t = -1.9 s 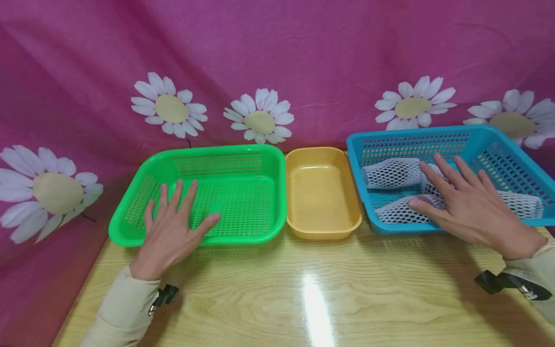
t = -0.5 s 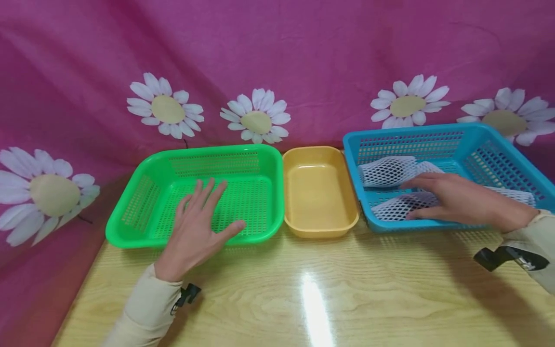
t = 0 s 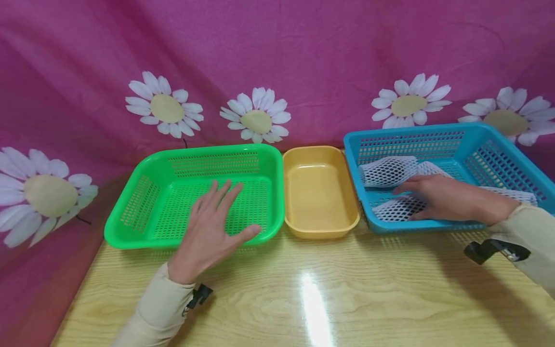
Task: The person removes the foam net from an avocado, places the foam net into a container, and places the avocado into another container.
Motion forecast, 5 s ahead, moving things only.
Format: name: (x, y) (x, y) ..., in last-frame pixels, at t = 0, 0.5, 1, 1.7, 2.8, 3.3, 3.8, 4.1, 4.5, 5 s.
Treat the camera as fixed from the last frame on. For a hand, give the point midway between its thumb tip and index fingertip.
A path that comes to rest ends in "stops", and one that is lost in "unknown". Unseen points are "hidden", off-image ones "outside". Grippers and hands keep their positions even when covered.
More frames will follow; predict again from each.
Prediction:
dark green avocado: (410, 205) (406, 206) (404, 207) (402, 207) (413, 185) (416, 185) (402, 203) (385, 218) (367, 239) (346, 253)
white foam net sleeve: (402, 207) (399, 208) (396, 208) (394, 209) (405, 184) (407, 184) (391, 202) (376, 218) (358, 240) (337, 254)
left hand: (255, 204) (274, 208) (289, 214) (301, 221) (309, 225) (311, 227) (311, 229) (316, 235) (322, 240) (323, 248)
right hand: (397, 209) (390, 210) (384, 210) (385, 210) (397, 181) (400, 181) (382, 202) (368, 216) (351, 236) (333, 250)

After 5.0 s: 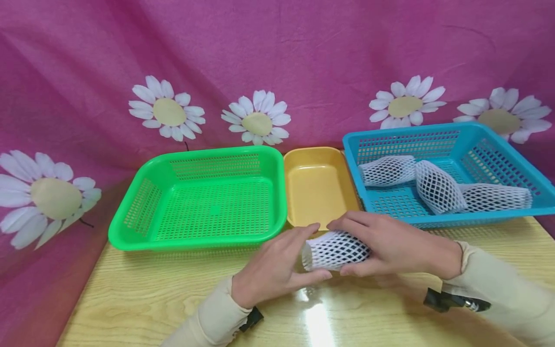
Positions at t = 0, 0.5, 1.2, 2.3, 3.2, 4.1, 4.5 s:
dark green avocado: (349, 249) (341, 259) (337, 264) (342, 261) stops
white foam net sleeve: (340, 250) (334, 260) (331, 264) (336, 261) stops
left hand: (326, 246) (332, 254) (328, 258) (319, 255) (314, 259) (319, 256) (323, 255)
right hand: (335, 246) (330, 255) (327, 262) (335, 259) stops

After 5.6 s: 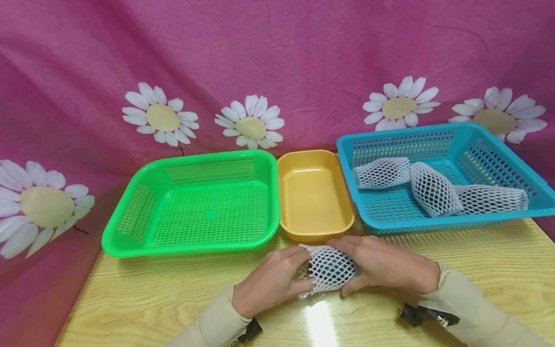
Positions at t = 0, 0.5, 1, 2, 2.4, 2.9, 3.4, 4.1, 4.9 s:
dark green avocado: (333, 267) (328, 269) (323, 271) (319, 272) stops
right hand: (330, 266) (330, 267) (329, 267) (329, 263) (330, 259) (337, 258) (345, 258) (325, 260) (336, 255)

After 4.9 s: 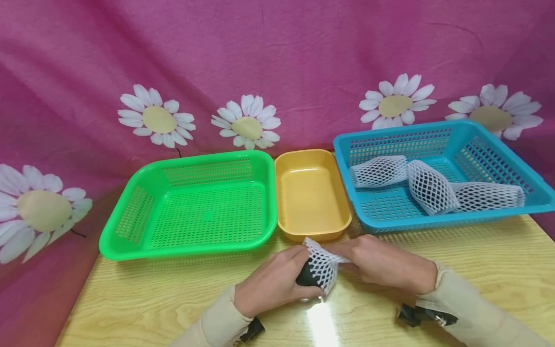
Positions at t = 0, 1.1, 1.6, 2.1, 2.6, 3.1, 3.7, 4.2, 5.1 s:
white foam net sleeve: (324, 264) (325, 262) (327, 259) (328, 257) (333, 255) (335, 254) (337, 251) (339, 249) (340, 248)
left hand: (321, 271) (317, 266) (316, 265) stops
right hand: (333, 255) (338, 258) (338, 249) (341, 248) (348, 248) (348, 248) (348, 246) (351, 242) (352, 241)

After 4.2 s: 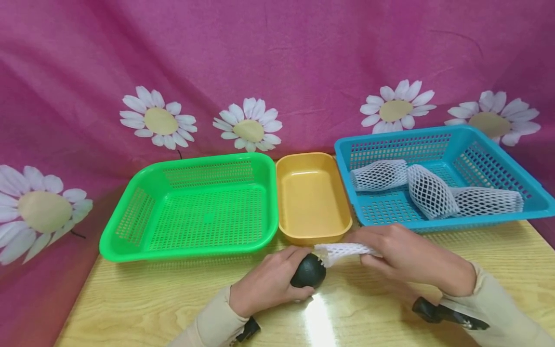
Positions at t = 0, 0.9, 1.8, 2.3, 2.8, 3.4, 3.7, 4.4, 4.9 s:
white foam net sleeve: (340, 252) (340, 251) (322, 238) (312, 217) (302, 190) (287, 171) (284, 165) stops
right hand: (352, 245) (353, 245) (341, 230) (328, 209) (319, 183) (303, 168) (299, 164) (308, 161) (307, 164)

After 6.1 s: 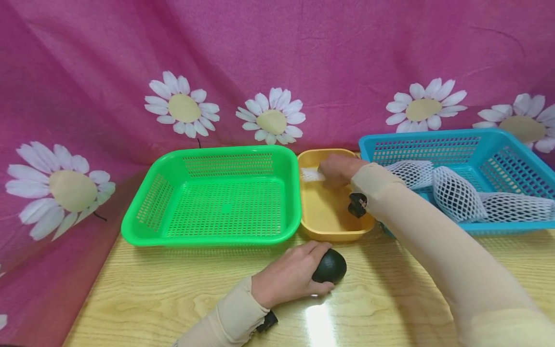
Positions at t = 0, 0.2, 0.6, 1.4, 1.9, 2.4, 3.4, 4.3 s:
white foam net sleeve: (314, 174) (314, 177) (324, 183) stops
right hand: (330, 183) (327, 188) (325, 188) (322, 178) (322, 183) (321, 193) (327, 206) (328, 223)

